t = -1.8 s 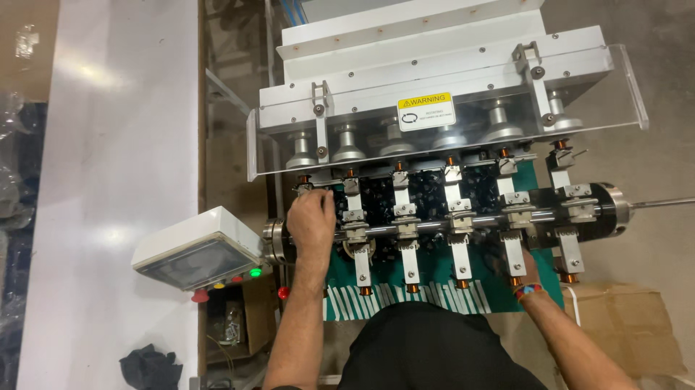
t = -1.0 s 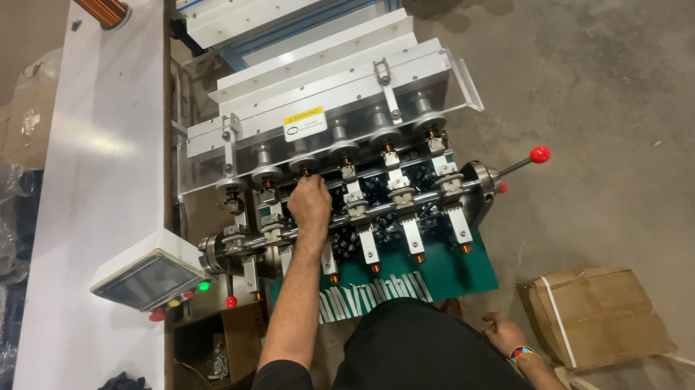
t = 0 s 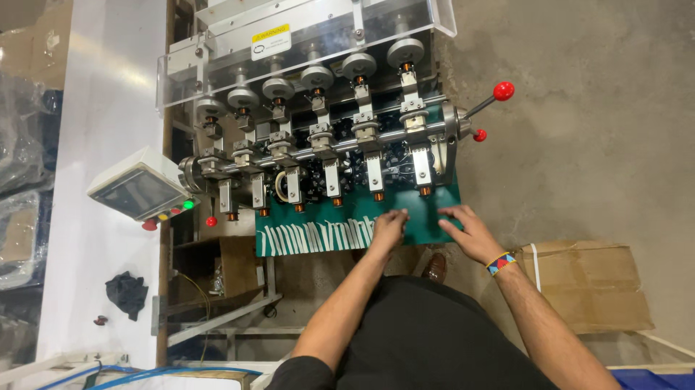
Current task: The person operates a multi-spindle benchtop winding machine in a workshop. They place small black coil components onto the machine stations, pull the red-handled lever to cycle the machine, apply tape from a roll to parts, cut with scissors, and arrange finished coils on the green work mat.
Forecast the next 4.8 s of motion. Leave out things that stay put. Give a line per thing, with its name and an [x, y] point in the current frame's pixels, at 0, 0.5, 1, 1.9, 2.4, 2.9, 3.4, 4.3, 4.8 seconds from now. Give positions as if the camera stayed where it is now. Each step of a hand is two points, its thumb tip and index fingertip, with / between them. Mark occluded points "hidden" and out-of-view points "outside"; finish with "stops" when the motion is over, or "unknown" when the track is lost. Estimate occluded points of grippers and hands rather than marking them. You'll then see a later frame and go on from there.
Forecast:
copper coil on black bobbin: [426, 191] [429, 192] [327, 254] [335, 237] [343, 248] [340, 244] [318, 238] [363, 244] [424, 228]
white tape strip: hidden hidden hidden [391, 232] [391, 232] [361, 253] [342, 249] [367, 243] [425, 228]
left hand: [408, 207]/[411, 217] [395, 241]/[395, 234] [338, 263]/[343, 242] [344, 245]/[346, 226] [349, 258]/[345, 244] [349, 254]/[344, 235] [330, 248]/[329, 229] [357, 249]/[359, 223] [380, 209]/[386, 184]
right hand: [444, 223]/[443, 212] [435, 188]/[431, 201] [361, 242]/[363, 265] [340, 261]/[344, 267] [395, 225]/[395, 212] [364, 257]/[365, 250] [349, 264]/[352, 263] [364, 251]/[364, 236] [417, 231]/[420, 220]

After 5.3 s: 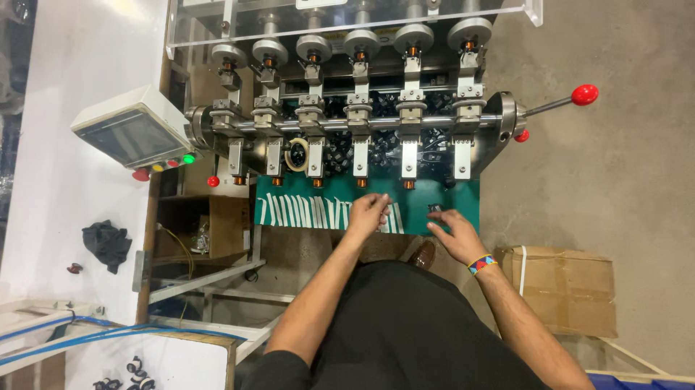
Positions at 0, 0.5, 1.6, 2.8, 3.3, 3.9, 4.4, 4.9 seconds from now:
copper coil on black bobbin: [408, 184] [399, 209] [366, 214] [354, 234] [337, 219] [370, 218] [361, 232] [340, 225]
white tape strip: hidden hidden hidden [396, 219] [364, 244] [395, 228] [376, 233] [362, 228]
left hand: [389, 193]/[393, 198] [382, 229]/[384, 208] [372, 224]/[373, 206] [363, 243]/[363, 225] [351, 230]/[348, 207] [378, 227]/[380, 210] [359, 233]/[371, 217] [355, 236]/[359, 218]
right hand: [431, 225]/[431, 213] [412, 203]/[406, 221] [369, 241]/[370, 251] [395, 209]/[400, 197] [361, 238]/[359, 229] [397, 246]/[395, 244] [379, 223]/[380, 212] [351, 228]/[353, 219]

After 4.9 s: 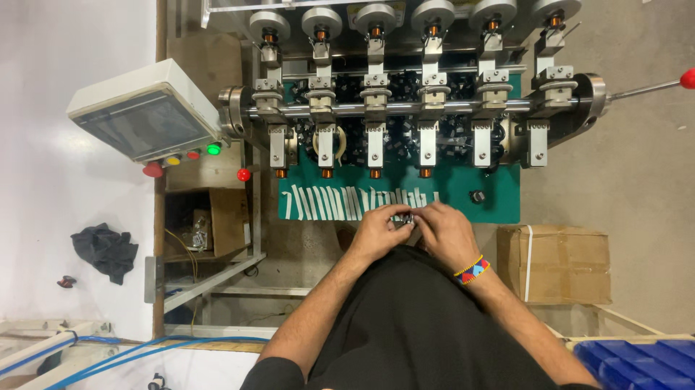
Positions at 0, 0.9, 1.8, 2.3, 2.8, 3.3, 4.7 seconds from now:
copper coil on black bobbin: [405, 218] hidden [475, 193] stops
copper coil on black bobbin: [426, 172] [426, 172] [409, 209] [420, 216] [442, 238] [433, 213] hidden
white tape strip: hidden [439, 202] [439, 202] [439, 202] [439, 202] [439, 202] [447, 237]
left hand: [409, 227]/[409, 208] [423, 190]/[424, 192] [408, 222]/[409, 199] [415, 226]/[420, 205] [430, 238]/[434, 220] [430, 226]/[429, 207] [438, 232]/[449, 209]
right hand: [415, 220]/[415, 210] [456, 197]/[456, 182] [420, 208]/[414, 219] [435, 223]/[431, 238] [444, 221]/[441, 227] [445, 221]/[444, 225] [446, 219]/[445, 205]

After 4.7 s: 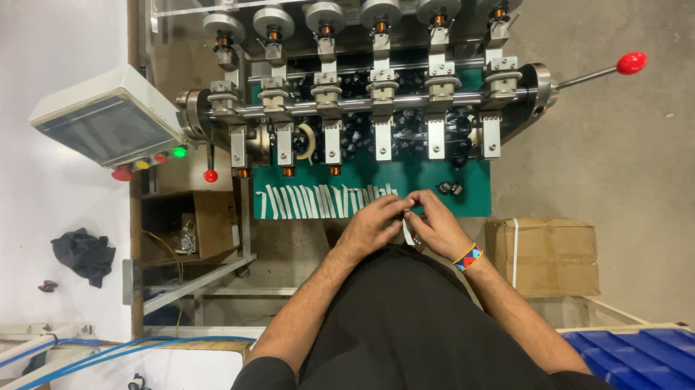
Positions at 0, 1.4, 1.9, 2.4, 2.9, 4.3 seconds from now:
copper coil on black bobbin: hidden [373, 215] [408, 219] [433, 201] [435, 192] [435, 192]
copper coil on black bobbin: [335, 170] [335, 170] [335, 170] [335, 170] [335, 170] [389, 197]
white tape strip: [407, 231] [374, 213] [409, 219] hidden hidden hidden
left hand: [399, 225]/[408, 202] [366, 219]/[377, 208] [397, 226]/[406, 212] [345, 158]/[331, 146] [323, 182]/[326, 181] [387, 211]/[386, 193]
right hand: [408, 213]/[408, 199] [388, 211]/[391, 202] [410, 231]/[409, 210] [430, 204]/[435, 192] [368, 196]/[367, 183] [395, 212]/[397, 218]

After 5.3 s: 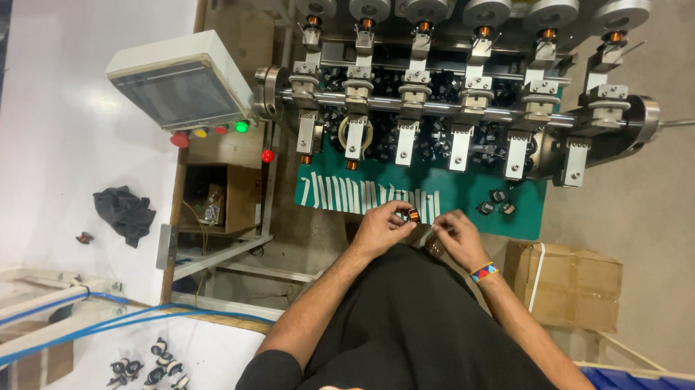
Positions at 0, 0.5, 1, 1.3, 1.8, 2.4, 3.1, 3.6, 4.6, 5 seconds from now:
copper coil on black bobbin: [412, 216] [429, 219] [446, 230] [446, 226] [437, 233] [473, 207] stops
copper coil on black bobbin: [352, 165] [352, 165] [352, 165] [352, 165] [352, 165] [352, 165] [362, 211] [407, 202] [401, 197] [397, 209]
white tape strip: [427, 234] [435, 233] [440, 229] [446, 225] [439, 238] [474, 208] stops
left hand: [414, 225]/[411, 206] [431, 228]/[440, 207] [439, 230]/[449, 224] [447, 242]/[450, 205] [443, 234]/[433, 222] [336, 161]/[335, 158] [355, 215]/[357, 195] [405, 214]/[411, 193] [399, 207]/[393, 189] [398, 221]/[396, 199]
right hand: [437, 224]/[437, 221] [440, 241]/[441, 231] [464, 232]/[464, 223] [464, 225]/[458, 219] [448, 249]/[448, 231] [428, 217]/[430, 204] [380, 202]/[375, 224] [423, 214]/[410, 232] [438, 210]/[442, 196] [430, 213]/[432, 210]

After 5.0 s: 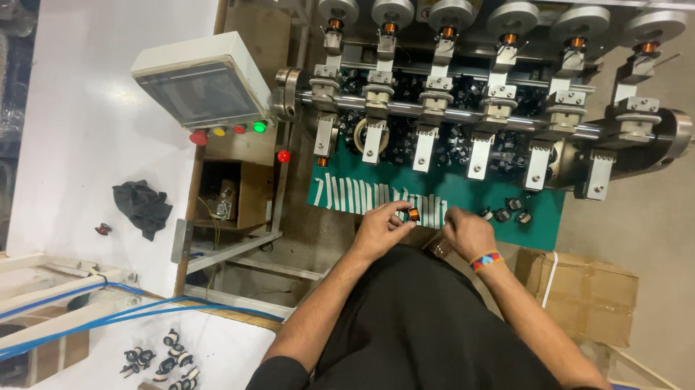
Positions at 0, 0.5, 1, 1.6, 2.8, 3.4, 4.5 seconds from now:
copper coil on black bobbin: [412, 214] [424, 218] [422, 225] [455, 228] [480, 228] stops
copper coil on black bobbin: [321, 161] [321, 161] [321, 161] [321, 161] [321, 161] [341, 201] [461, 215]
white tape strip: [444, 213] [426, 231] [420, 223] [455, 231] [481, 228] stops
left hand: [411, 226]/[410, 203] [417, 225]/[426, 204] [405, 220]/[419, 217] [448, 242]/[459, 202] [312, 161]/[315, 161] [334, 208]/[334, 192] [442, 221]/[442, 202]
right hand: [443, 219]/[446, 216] [427, 232]/[433, 220] [437, 232]/[437, 225] [465, 228]/[464, 223] [390, 206]/[391, 197] [359, 191]/[355, 213] [449, 240]/[447, 243]

